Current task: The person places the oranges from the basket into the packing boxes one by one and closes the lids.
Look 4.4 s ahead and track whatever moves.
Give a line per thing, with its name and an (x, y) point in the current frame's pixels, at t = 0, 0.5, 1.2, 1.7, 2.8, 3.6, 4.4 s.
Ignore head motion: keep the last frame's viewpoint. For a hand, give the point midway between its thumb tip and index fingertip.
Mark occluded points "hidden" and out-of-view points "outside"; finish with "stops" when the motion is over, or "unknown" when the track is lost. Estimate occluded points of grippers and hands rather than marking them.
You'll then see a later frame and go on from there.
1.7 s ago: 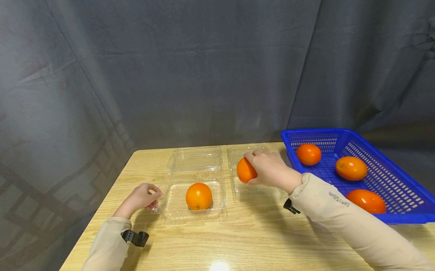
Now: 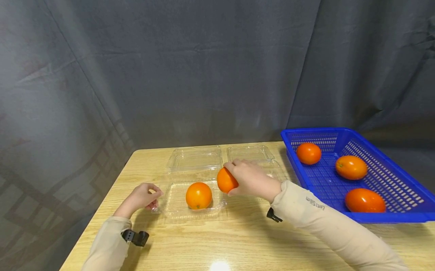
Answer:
orange: (228, 180) (224, 182) (219, 184) (215, 186) (208, 191) (208, 193) (208, 194)
orange: (198, 196) (198, 196) (198, 196) (198, 196) (188, 196) (185, 195) (182, 194)
right hand: (229, 183) (225, 187) (219, 189) (215, 188) (208, 194) (207, 195) (208, 197)

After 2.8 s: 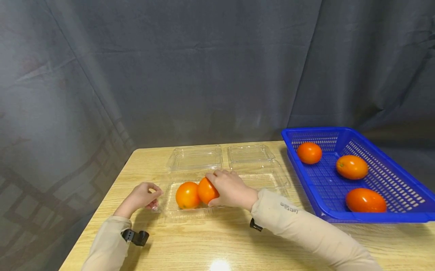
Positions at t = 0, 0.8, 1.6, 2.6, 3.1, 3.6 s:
orange: (209, 190) (208, 193) (208, 194) (208, 195) (205, 196) (202, 197)
right hand: (208, 193) (208, 195) (208, 197) (207, 196) (209, 192) (224, 178)

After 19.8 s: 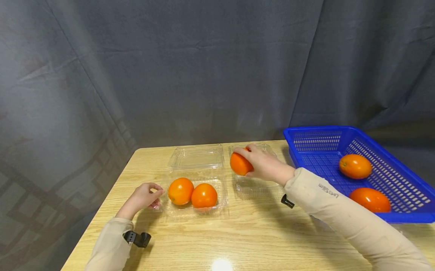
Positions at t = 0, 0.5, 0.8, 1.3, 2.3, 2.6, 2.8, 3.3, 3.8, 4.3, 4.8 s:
orange: (242, 163) (238, 165) (235, 166) (231, 167) (224, 169) (220, 170) (218, 170) (215, 171) (213, 171) (210, 171) (206, 170)
right hand: (242, 165) (237, 167) (234, 169) (231, 170) (223, 173) (220, 174) (218, 174) (215, 175) (211, 175) (208, 173) (203, 172)

